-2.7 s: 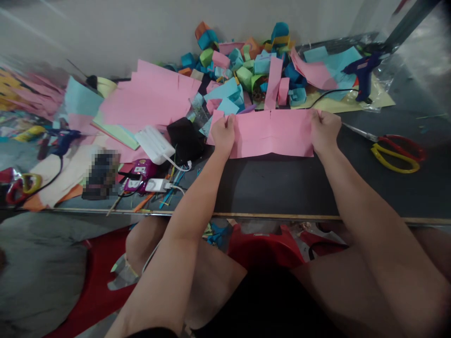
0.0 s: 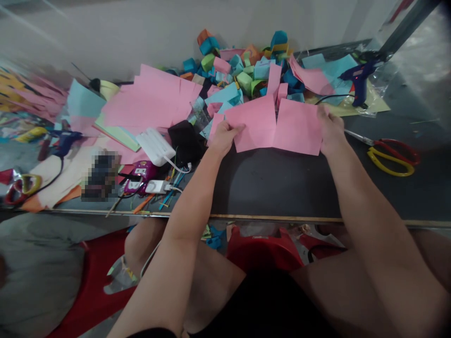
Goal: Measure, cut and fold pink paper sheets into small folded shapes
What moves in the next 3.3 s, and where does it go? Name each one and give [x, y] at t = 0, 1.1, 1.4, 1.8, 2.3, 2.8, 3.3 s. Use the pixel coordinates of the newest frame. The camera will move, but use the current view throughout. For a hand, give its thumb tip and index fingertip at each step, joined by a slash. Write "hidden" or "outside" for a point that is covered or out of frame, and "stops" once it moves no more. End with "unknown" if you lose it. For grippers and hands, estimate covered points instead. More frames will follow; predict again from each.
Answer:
pink paper half-sheet: [253, 125] [244, 125] [248, 125] [257, 142] [266, 142] [269, 130] [268, 130]
pink paper half-sheet: [299, 127] [301, 122] [306, 117] [298, 123] [289, 141] [292, 147] [295, 152]
left hand: [247, 121]/[241, 121] [224, 115]/[225, 125] [227, 114]/[227, 125] [246, 128]/[243, 117] [279, 158]/[276, 125] [272, 134]/[269, 140] [261, 129]/[261, 132]
right hand: [315, 110]/[312, 119] [318, 112]/[324, 126] [325, 104]/[328, 123] [314, 107]/[323, 125] [296, 106]/[298, 131] unknown

